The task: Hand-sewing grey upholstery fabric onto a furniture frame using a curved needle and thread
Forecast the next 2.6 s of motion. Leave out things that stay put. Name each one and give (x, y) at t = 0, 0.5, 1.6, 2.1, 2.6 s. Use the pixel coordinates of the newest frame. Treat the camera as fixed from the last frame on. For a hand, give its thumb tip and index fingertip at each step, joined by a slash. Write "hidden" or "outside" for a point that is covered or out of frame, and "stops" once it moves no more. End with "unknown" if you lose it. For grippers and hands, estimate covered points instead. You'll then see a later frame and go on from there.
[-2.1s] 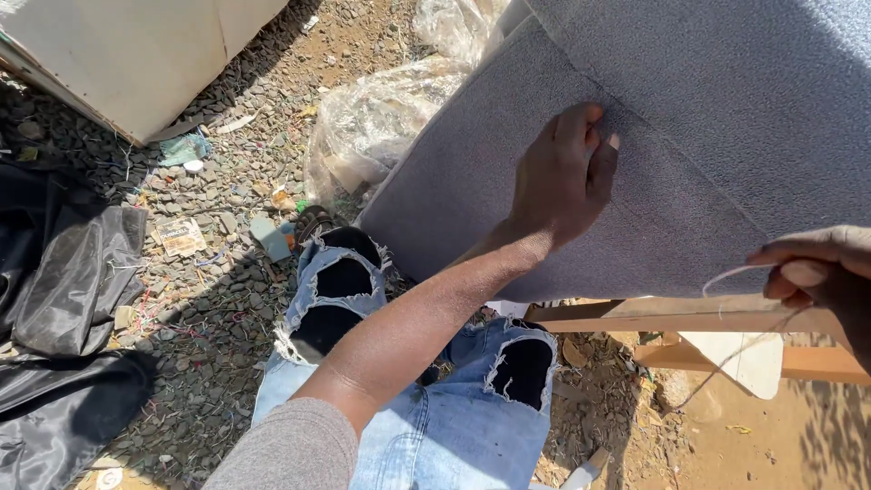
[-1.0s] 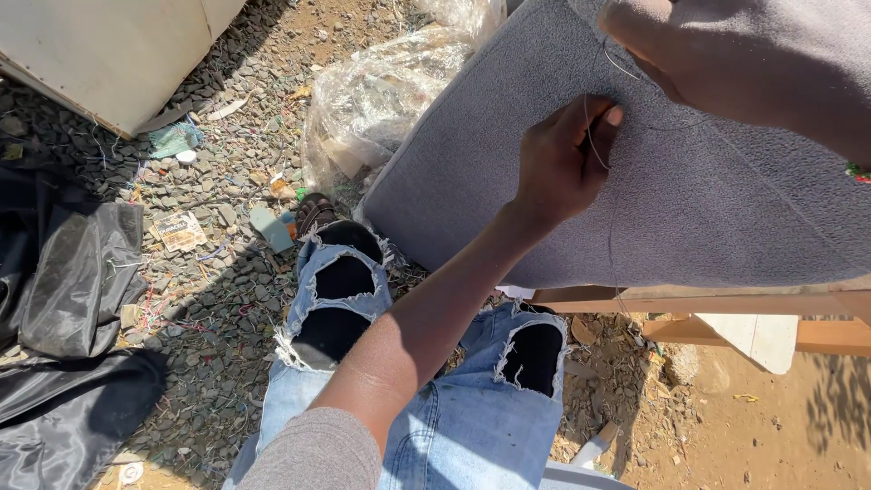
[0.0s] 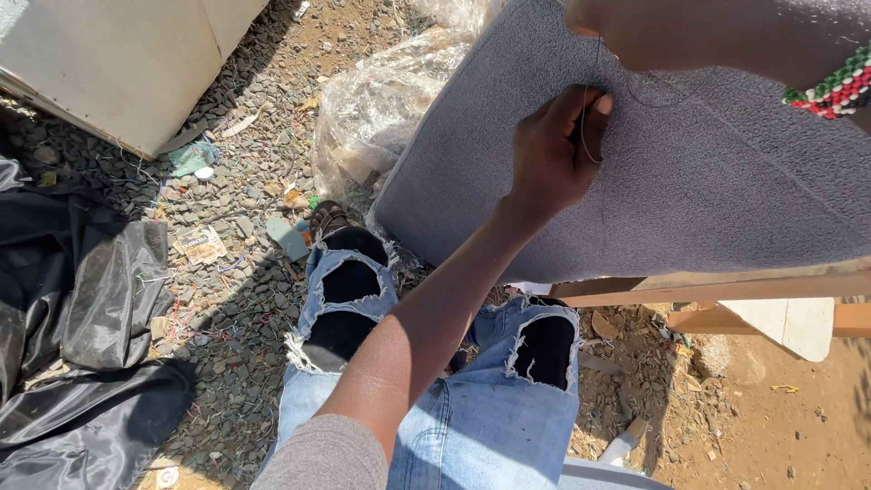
curved metal needle: (599, 46) (628, 73) (776, 389) (848, 289) outside
dark sewing thread: (585, 136) (540, 169) (771, 283) (777, 301) (782, 313)
left hand: (605, 104)/(599, 123) (567, 110)/(578, 109) (663, 375)/(723, 420) (724, 402)/(734, 395) (579, 271)/(584, 273)
right hand: (619, 48)/(601, 33) (708, 52)/(749, 56) (779, 344)/(761, 339) unknown

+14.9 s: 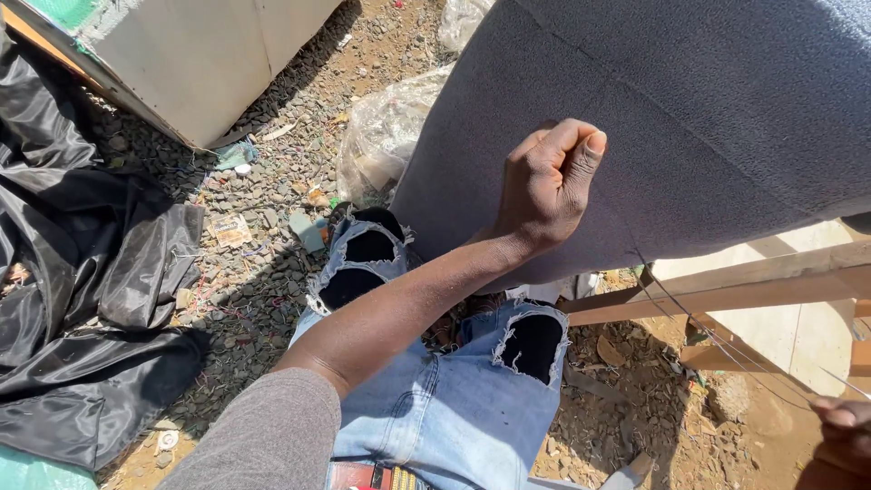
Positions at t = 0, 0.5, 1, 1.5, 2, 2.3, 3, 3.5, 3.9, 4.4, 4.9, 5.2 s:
curved metal needle: hidden (617, 162) (575, 102) (573, 77) (566, 74) (570, 71) (583, 74) (584, 74) (592, 76) (596, 71) (611, 80) (640, 102)
dark sewing thread: (667, 299) (553, 204) (518, 156) (548, 120) (544, 122) (544, 123) (541, 124) (540, 119) (545, 111) (514, 127) (527, 138) (554, 135)
left hand: (601, 143)/(592, 156) (535, 153)/(535, 188) (521, 164)/(526, 159) (510, 161)/(522, 152) (510, 161)/(521, 152) (509, 167)/(519, 158) (506, 167)/(516, 158) (505, 165)/(512, 142) (506, 162)/(515, 134) (486, 159)/(485, 131) (465, 153)/(461, 137) (449, 205)/(436, 177)

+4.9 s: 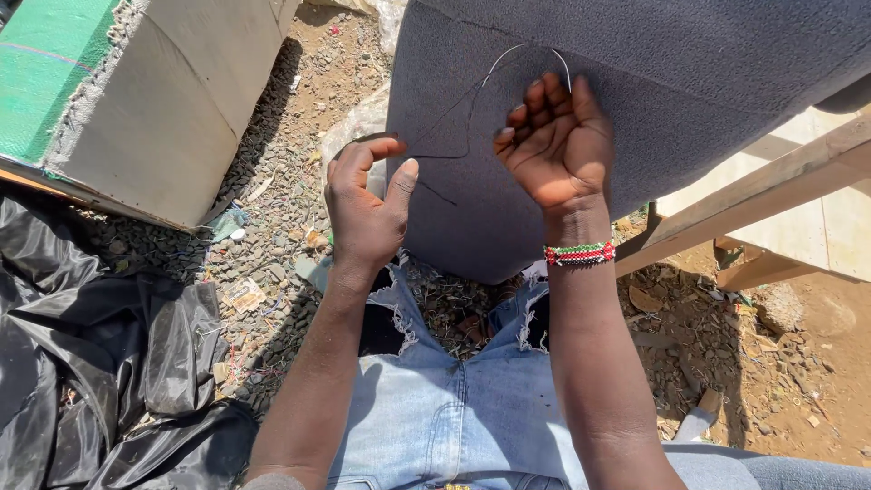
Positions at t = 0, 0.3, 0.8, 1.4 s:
curved metal needle: (533, 45) (566, 58) (852, 199) (653, 277)
dark sewing thread: (470, 129) (495, 117) (669, 126) (616, 199)
left hand: (411, 165)/(403, 151) (418, 217)/(399, 194) (441, 262)/(432, 242) (628, 334)/(647, 304)
right hand: (577, 77)/(550, 81) (582, 99)/(580, 98) outside (677, 358)/(667, 374)

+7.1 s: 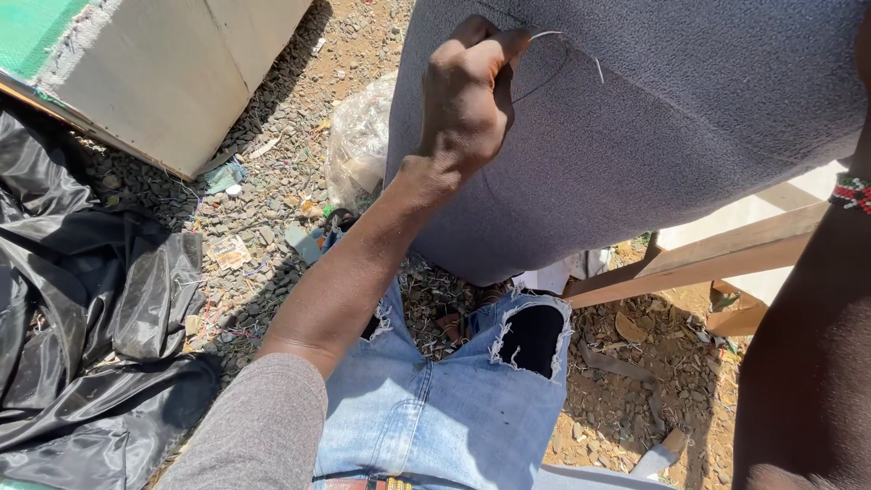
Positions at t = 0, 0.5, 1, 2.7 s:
curved metal needle: (557, 33) (565, 77) (572, 120) hidden
dark sewing thread: (542, 82) (516, 219) (515, 219) hidden
left hand: (514, 64)/(536, 44) (610, 101)/(573, 114) (534, 150)/(517, 160) (505, 40)/(524, 40)

